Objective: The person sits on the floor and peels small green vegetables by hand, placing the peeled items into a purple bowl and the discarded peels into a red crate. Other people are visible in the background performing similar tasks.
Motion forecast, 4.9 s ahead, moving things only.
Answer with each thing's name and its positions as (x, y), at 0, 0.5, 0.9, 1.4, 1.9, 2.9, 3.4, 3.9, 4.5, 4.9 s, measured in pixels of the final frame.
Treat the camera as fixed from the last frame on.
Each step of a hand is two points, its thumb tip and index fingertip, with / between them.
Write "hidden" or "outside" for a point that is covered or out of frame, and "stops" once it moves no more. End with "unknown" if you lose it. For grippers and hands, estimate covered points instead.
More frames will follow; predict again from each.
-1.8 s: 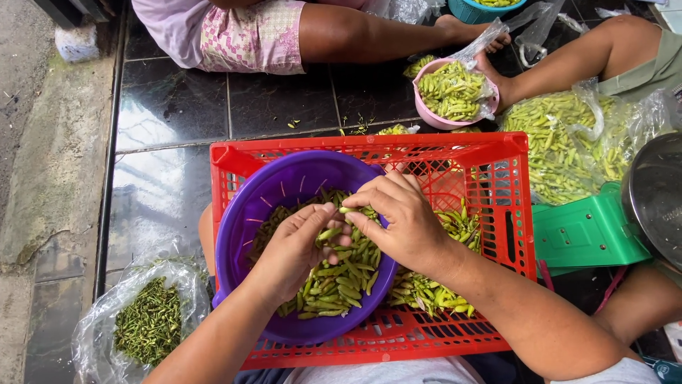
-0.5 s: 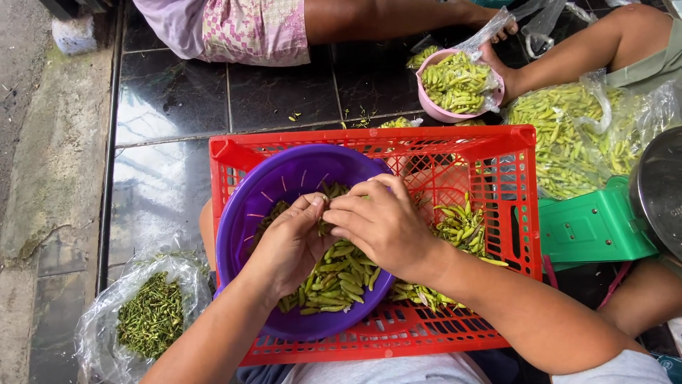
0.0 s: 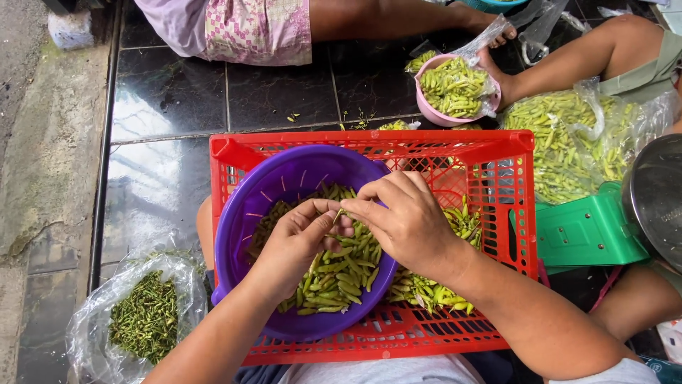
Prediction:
small green chili: hidden hidden hidden hidden (339, 214) (353, 217) (355, 228) hidden hidden hidden
left hand: (335, 210)/(346, 211) (340, 214)/(347, 215) (335, 212)/(341, 216) (310, 201)/(315, 204) (331, 207)/(338, 208) (343, 220)/(348, 225) (345, 229)/(352, 237) (177, 263)/(186, 271) (156, 323)/(156, 316) (118, 287)/(116, 283)
right hand: (354, 211)/(348, 206) (357, 212)/(359, 213) (362, 205)/(360, 204) (316, 234)/(328, 219) (350, 218)/(347, 214) (364, 212)/(359, 213) (358, 221)/(350, 217) (416, 218)/(406, 219) (469, 216)/(460, 222) (451, 230)/(450, 218)

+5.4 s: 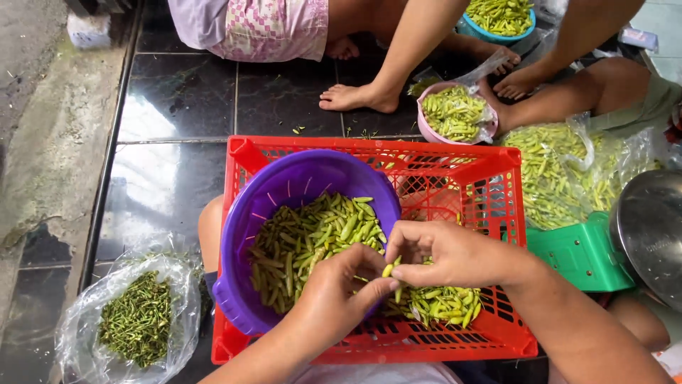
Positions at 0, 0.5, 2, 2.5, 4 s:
left hand: (395, 284)/(387, 276) (321, 257)/(329, 240) (331, 245)/(331, 260) (314, 258)/(316, 250) (340, 263)/(351, 274)
right hand: (397, 274)/(388, 266) (375, 236)/(382, 214) (348, 251)/(354, 241) (365, 226)/(359, 197) (513, 114)/(510, 117)

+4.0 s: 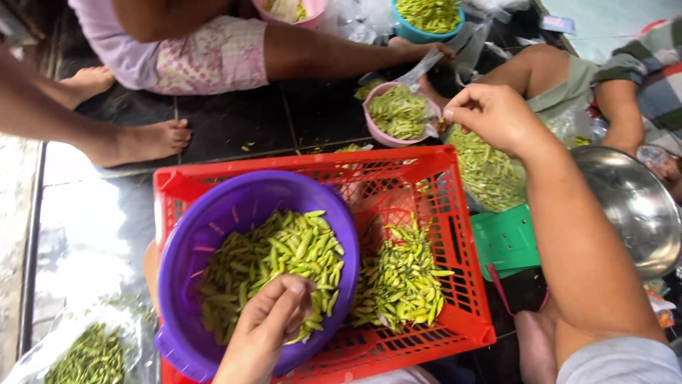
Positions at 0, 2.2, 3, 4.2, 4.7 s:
left hand: (297, 287)/(310, 295) (275, 296)/(282, 302) (306, 256)/(315, 268) (290, 215)/(296, 213) (260, 211)/(266, 204)
right hand: (446, 114)/(444, 117) (457, 151)/(456, 148) (379, 221)/(382, 226) (305, 212)/(303, 207) (338, 201)/(335, 189)

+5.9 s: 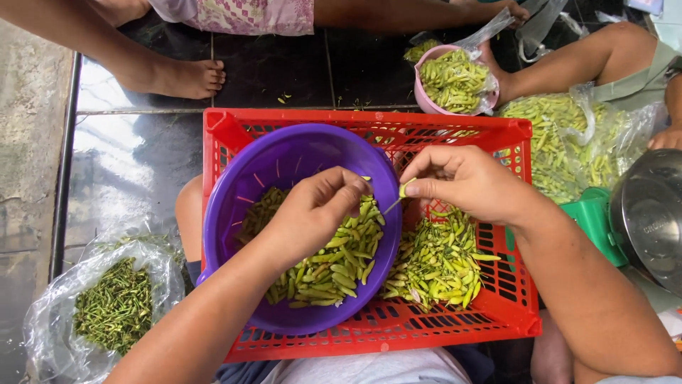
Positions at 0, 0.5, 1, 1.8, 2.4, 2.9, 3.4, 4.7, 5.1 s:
small green chili: (406, 189) (371, 180) (361, 160) hidden hidden hidden hidden hidden hidden
small green chili: hidden hidden hidden hidden hidden hidden hidden (356, 183) (368, 176)
left hand: (357, 185)/(370, 194) (364, 181)/(368, 198) (335, 167)/(347, 180) (332, 180)/(351, 184) (376, 202)/(376, 201) (379, 204)/(379, 207) (323, 185)/(332, 177) (349, 188)/(370, 190) (360, 180)/(370, 183)
right hand: (404, 187)/(399, 178) (375, 177)/(379, 167) (393, 164)/(384, 131) (437, 209)/(441, 208) (392, 192)/(386, 184) (392, 188)/(381, 188) (422, 168)/(424, 153) (359, 181)/(356, 172) (370, 179)/(370, 172)

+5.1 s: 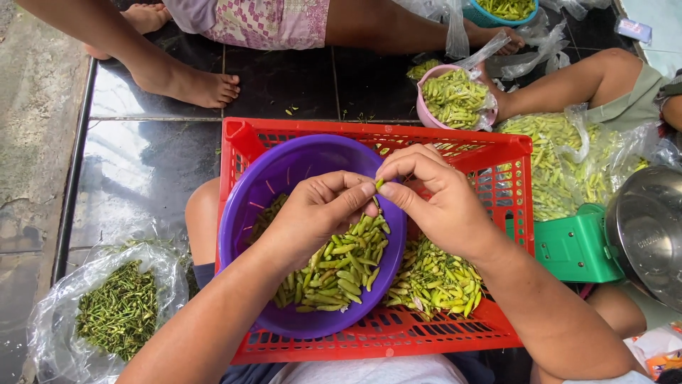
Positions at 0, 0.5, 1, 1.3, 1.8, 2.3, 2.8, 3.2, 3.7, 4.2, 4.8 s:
small green chili: (379, 183) (389, 170) hidden hidden hidden hidden hidden hidden hidden hidden hidden
small green chili: hidden hidden hidden hidden (427, 199) (378, 192) (376, 198) (376, 182) hidden hidden hidden
left hand: (371, 187)/(380, 191) (360, 181)/(369, 184) (333, 182)/(344, 182) (336, 182)/(349, 182) (342, 184)/(362, 188) (376, 198)/(376, 202) (368, 193)/(376, 195) (370, 198)/(376, 199) (335, 196)/(346, 201) (339, 193)/(351, 198) (366, 194)/(374, 212)
right hand: (381, 186)/(381, 180) (391, 175)/(384, 172) (453, 209)/(460, 215) (450, 212)/(454, 217) (432, 211)/(438, 203) (391, 201)/(387, 196) (383, 195)/(376, 189) (382, 179)/(374, 172) (428, 230)/(427, 227) (423, 227)/(425, 227) (426, 226)/(418, 218)

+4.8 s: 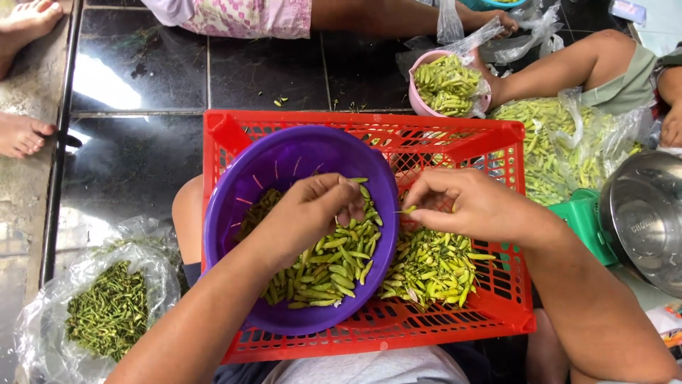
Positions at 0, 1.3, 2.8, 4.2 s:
left hand: (355, 187)/(364, 205) (339, 199)/(346, 200) (381, 209)/(383, 230) (343, 194)/(351, 217)
right hand: (418, 218)/(409, 210) (451, 200)/(454, 202) (398, 184)/(398, 184) (428, 219)/(437, 209)

